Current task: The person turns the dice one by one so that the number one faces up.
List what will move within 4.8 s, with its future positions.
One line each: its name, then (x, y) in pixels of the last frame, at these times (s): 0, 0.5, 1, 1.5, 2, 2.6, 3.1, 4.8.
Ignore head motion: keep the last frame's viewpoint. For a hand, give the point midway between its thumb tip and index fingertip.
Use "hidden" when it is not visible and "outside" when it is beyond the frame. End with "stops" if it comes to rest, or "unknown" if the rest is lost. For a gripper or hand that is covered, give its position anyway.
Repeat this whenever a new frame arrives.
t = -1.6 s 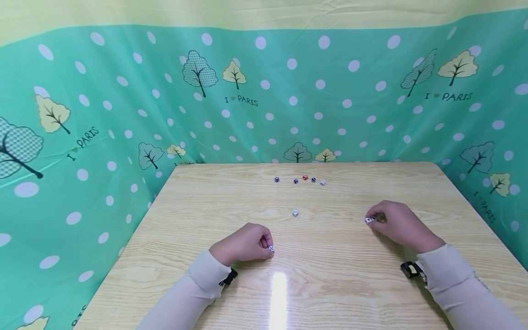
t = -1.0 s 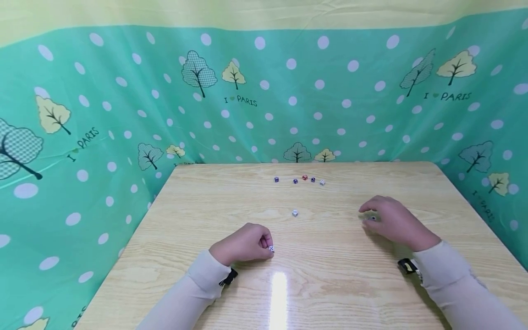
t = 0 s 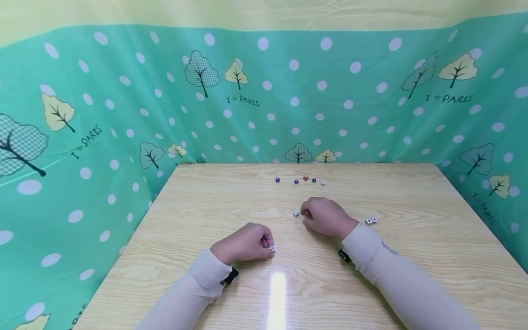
white die: (296, 214) (296, 215) (305, 225) (317, 245) (322, 253) stops
right hand: (301, 218) (293, 217) (303, 228) (315, 250) (320, 257) stops

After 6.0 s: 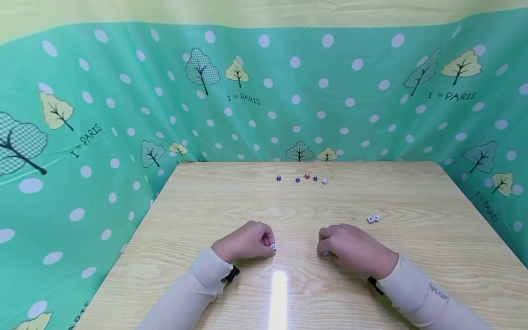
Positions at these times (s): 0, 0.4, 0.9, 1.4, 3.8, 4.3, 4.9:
white die: (326, 253) (326, 253) (325, 252) (322, 253) (339, 240) (345, 235) (354, 229)
right hand: (323, 260) (323, 258) (323, 257) (320, 257) (336, 244) (344, 239) (352, 233)

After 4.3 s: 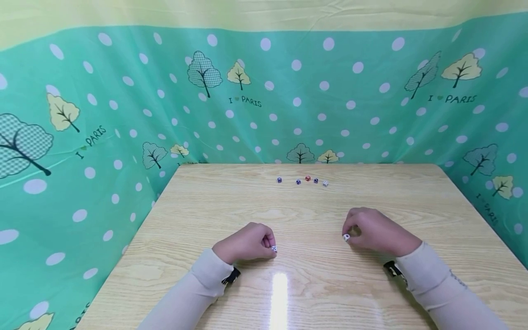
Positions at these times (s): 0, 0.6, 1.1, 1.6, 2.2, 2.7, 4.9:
white die: (346, 237) (355, 231) (360, 228) (364, 226) (369, 224) stops
right hand: (345, 241) (353, 235) (357, 232) (362, 230) (367, 228) (370, 228) (372, 228)

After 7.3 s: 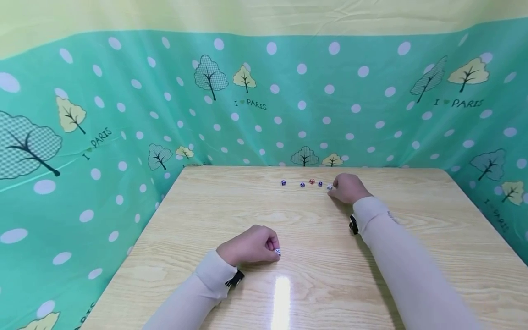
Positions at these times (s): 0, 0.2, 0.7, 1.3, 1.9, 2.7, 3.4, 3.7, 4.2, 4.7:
white die: (330, 187) (330, 187) (332, 191) (333, 204) (333, 233) (333, 254) stops
right hand: (330, 191) (328, 190) (331, 194) (331, 209) (331, 239) (332, 258) stops

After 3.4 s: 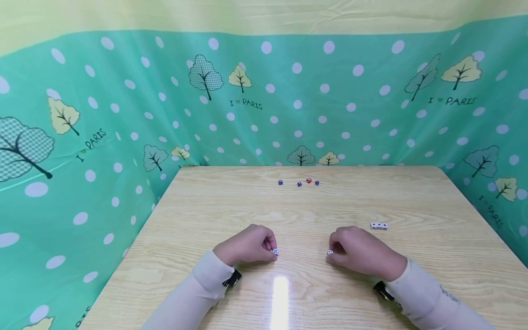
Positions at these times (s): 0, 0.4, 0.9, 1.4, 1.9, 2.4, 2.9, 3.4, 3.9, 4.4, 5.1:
white die: (330, 252) (330, 252) (331, 252) (329, 251) (327, 251) (327, 252) (328, 252) (327, 252) (337, 240) (352, 227) (364, 223)
right hand: (329, 259) (329, 259) (330, 256) (328, 257) (326, 256) (326, 256) (325, 257) (325, 257) (335, 245) (351, 232) (362, 227)

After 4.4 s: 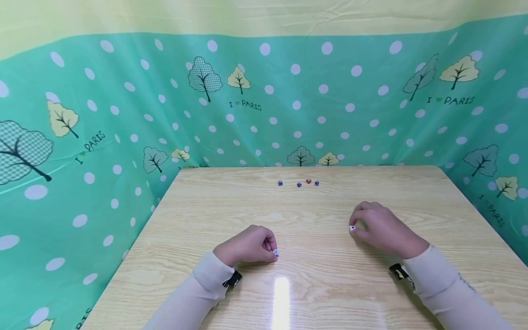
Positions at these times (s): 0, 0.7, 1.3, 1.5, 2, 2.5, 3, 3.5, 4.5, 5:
white die: (352, 227) (364, 223) (369, 224) (370, 223) (370, 224) (368, 224) (368, 224) (369, 225) hidden hidden
right hand: (351, 232) (363, 227) (367, 227) (367, 228) (368, 229) (365, 227) (356, 221) (340, 202) (320, 186) (314, 186)

